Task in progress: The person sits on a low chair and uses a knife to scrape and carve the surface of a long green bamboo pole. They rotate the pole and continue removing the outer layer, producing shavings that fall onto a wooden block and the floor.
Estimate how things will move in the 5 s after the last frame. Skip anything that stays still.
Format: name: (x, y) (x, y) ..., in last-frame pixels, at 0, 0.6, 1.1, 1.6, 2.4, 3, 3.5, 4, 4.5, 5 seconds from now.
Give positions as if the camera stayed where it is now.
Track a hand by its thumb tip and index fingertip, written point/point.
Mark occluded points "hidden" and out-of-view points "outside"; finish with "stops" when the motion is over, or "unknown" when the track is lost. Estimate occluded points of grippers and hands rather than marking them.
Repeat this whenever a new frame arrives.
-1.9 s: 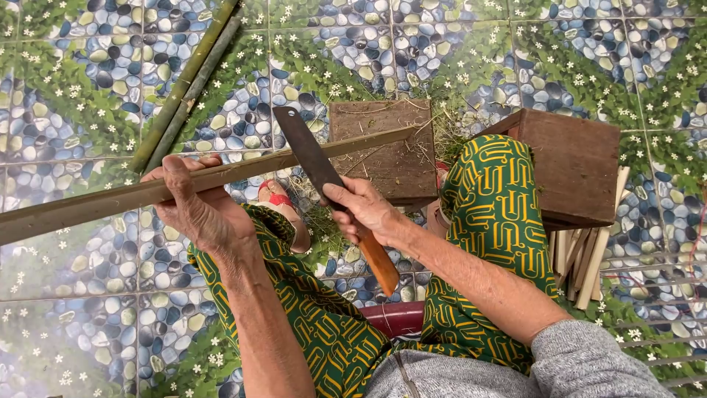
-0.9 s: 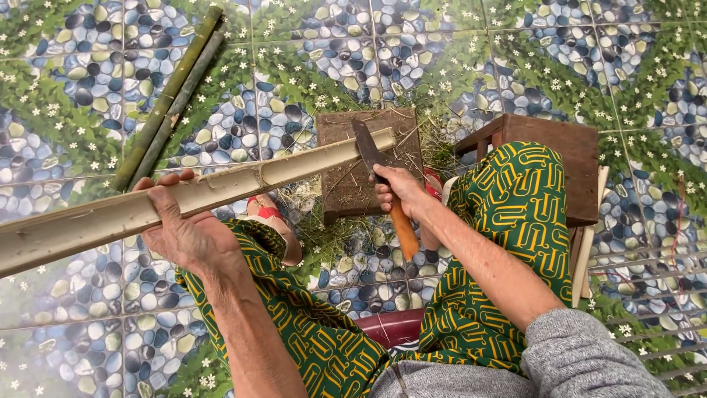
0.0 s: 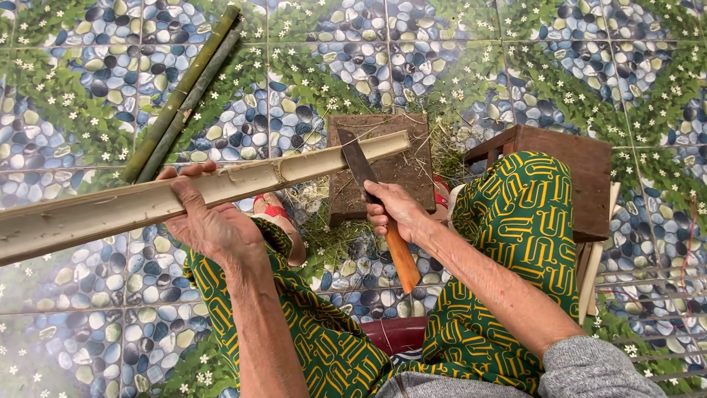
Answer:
split green bamboo pole: (254, 178) (266, 172) (276, 172) (279, 171) (283, 168) (255, 178) (220, 183) (261, 164) (260, 167) (218, 181)
knife with orange wooden handle: (376, 203) (376, 203) (379, 188) (352, 209) (367, 196) (408, 192) (396, 188) (428, 173) (407, 173) (387, 193)
left hand: (171, 180)/(167, 174) (190, 166)/(185, 175) (205, 158)/(198, 171) (212, 167)/(197, 166) (190, 178)/(200, 162) (132, 197)/(154, 180) (103, 228)/(121, 206) (142, 192)/(173, 175) (162, 175)/(153, 181) (194, 177)/(141, 174)
right hand: (364, 182)/(365, 197) (362, 181)/(365, 198) (371, 166)/(368, 181) (337, 192)/(341, 213) (356, 177)/(355, 197) (402, 181)/(396, 183) (405, 184)/(402, 185) (427, 158)/(423, 157) (402, 158)/(397, 164) (372, 175)/(370, 182)

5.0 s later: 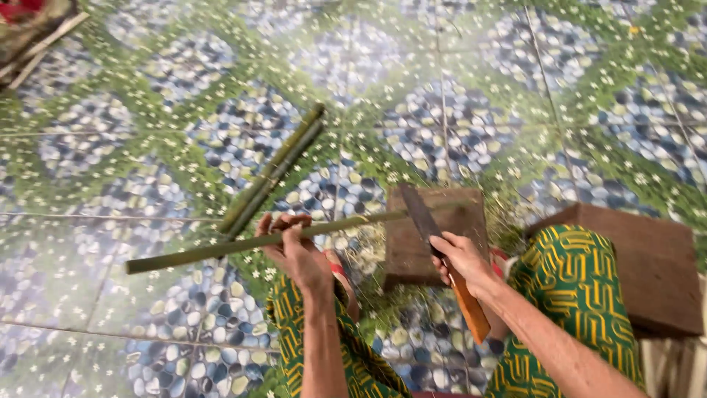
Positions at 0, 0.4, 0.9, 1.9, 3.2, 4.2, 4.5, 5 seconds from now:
split green bamboo pole: (315, 230) (325, 241) (334, 247) (355, 240) (360, 244) (343, 246) (340, 241) (337, 244)
knife with orange wooden handle: (444, 259) (454, 258) (454, 269) (449, 261) (410, 274) (409, 279) (458, 261) (441, 268)
left hand: (300, 225)/(268, 220) (255, 237)/(273, 216) (251, 237)/(284, 240) (270, 235)/(284, 243) (277, 240)/(296, 251) (260, 235)/(269, 233) (277, 225)/(268, 225) (268, 236)/(266, 234)
right hand: (432, 241)/(430, 247) (446, 242)/(445, 246) (443, 249)/(443, 254) (439, 248)/(437, 258) (404, 266)/(400, 279) (403, 265)/(398, 275) (453, 244)/(447, 252) (434, 251)/(430, 261)

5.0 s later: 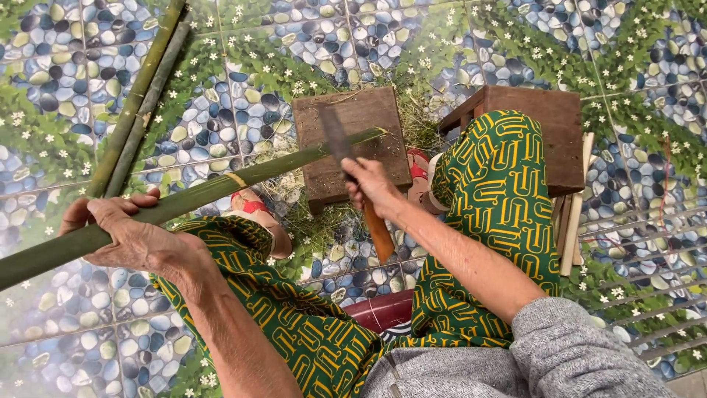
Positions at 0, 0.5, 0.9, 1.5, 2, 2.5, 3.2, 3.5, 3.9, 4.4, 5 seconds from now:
knife with orange wooden handle: (355, 181) (348, 184) (331, 197) (337, 191) (317, 201) (317, 200) (328, 197) (318, 205) (317, 204) (297, 218) (306, 209)
left hand: (95, 207)/(88, 206) (97, 207)/(96, 208) (99, 211)/(96, 211) (95, 217)/(92, 213) (102, 219)/(99, 215) (95, 220)/(90, 215) (92, 220)/(88, 216) (91, 221)/(87, 216) (95, 223)/(89, 216) (98, 224)/(92, 218) (110, 200)/(98, 196)
right hand: (344, 165)/(342, 177) (338, 170)/(335, 183) (320, 184)/(319, 198) (325, 175)/(326, 187) (303, 185)/(306, 201) (304, 187)/(305, 201) (314, 181)/(314, 194) (305, 192)/(305, 205) (306, 190)/(305, 204) (285, 208)/(284, 223) (291, 190)/(292, 208)

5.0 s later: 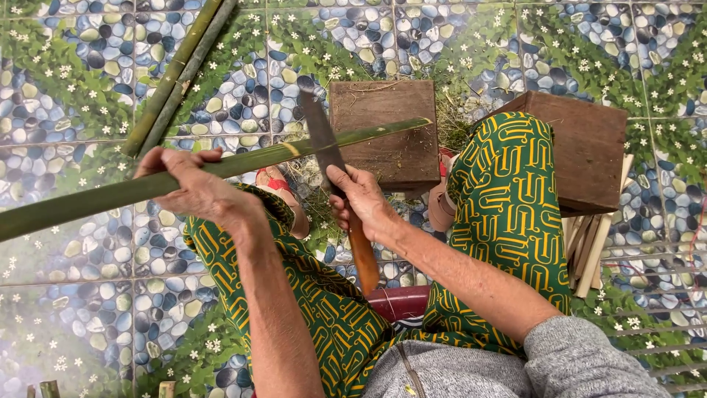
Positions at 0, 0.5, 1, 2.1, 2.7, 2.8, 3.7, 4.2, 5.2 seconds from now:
split green bamboo pole: (265, 157) (285, 151) (282, 149) (236, 155) (266, 156) (270, 154) (284, 151) (291, 151) (298, 151)
knife with orange wooden handle: (340, 188) (354, 181) (357, 181) (401, 169) (380, 171) (393, 163) (384, 166) (365, 168) (375, 167)
left hand: (164, 151)/(153, 146) (192, 143)/(184, 141) (172, 135)/(176, 133) (85, 176)/(110, 163) (103, 175)/(143, 164) (104, 172)/(148, 165) (127, 162)/(163, 166) (136, 168)/(176, 167) (144, 157)/(182, 165)
right hand: (329, 168)/(327, 185) (344, 161)/(342, 177) (345, 161)/(343, 178) (390, 157)/(388, 158) (376, 171)/(375, 166) (388, 160)/(390, 169) (376, 163)/(376, 166) (360, 171)/(366, 169) (368, 168)/(374, 168)

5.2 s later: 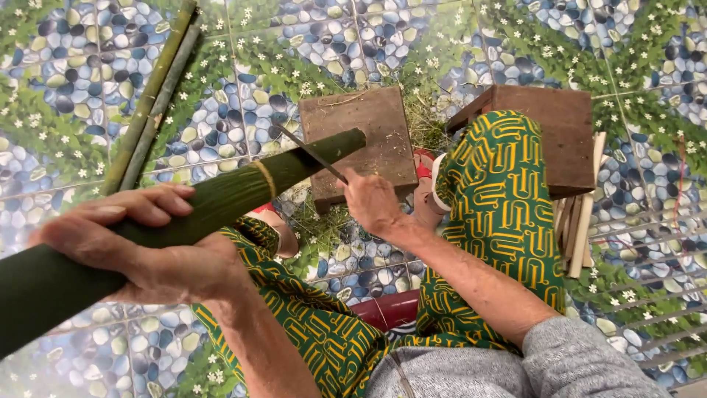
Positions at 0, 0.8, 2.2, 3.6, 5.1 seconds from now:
split green bamboo pole: (237, 191) (243, 194) (245, 192) (207, 203) (349, 340)
knife with orange wooden handle: (346, 181) (348, 183) (355, 177) (353, 194) (541, 223)
left hand: (64, 228)/(118, 223) (85, 230)/(94, 221) (79, 224)/(102, 222) (48, 241)/(90, 238) outside/(398, 378)
right hand: (338, 183)/(345, 182) (340, 185)/(350, 184) (350, 181)/(356, 186) (342, 179)/(342, 193) (529, 206)/(538, 216)

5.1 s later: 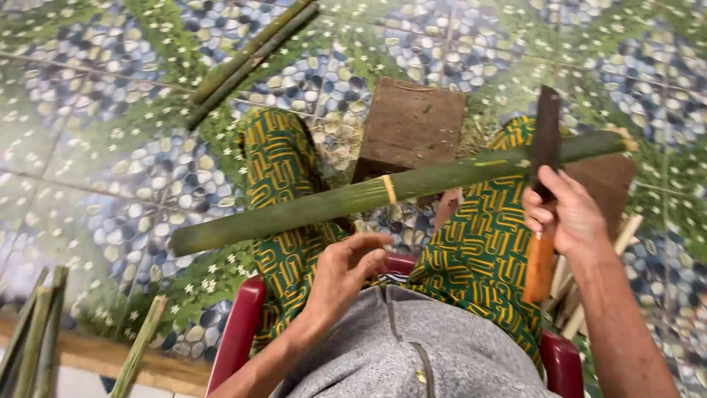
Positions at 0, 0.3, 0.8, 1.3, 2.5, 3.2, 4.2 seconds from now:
split green bamboo pole: (370, 195) (371, 197) (372, 203) (374, 204) stops
knife with orange wooden handle: (544, 190) (545, 207) (486, 234) (483, 248) (453, 261) (451, 266) (458, 267)
left hand: (384, 251)/(392, 243) (377, 218)/(386, 177) (367, 218)/(379, 176) (370, 215)/(380, 177) (377, 228)/(383, 193) stops
right hand: (539, 171)/(544, 185) (542, 179)/(537, 191) (476, 231)/(485, 199) (462, 225)/(456, 226) (435, 230)/(417, 229) (432, 230)/(420, 237) (439, 232)/(425, 237)

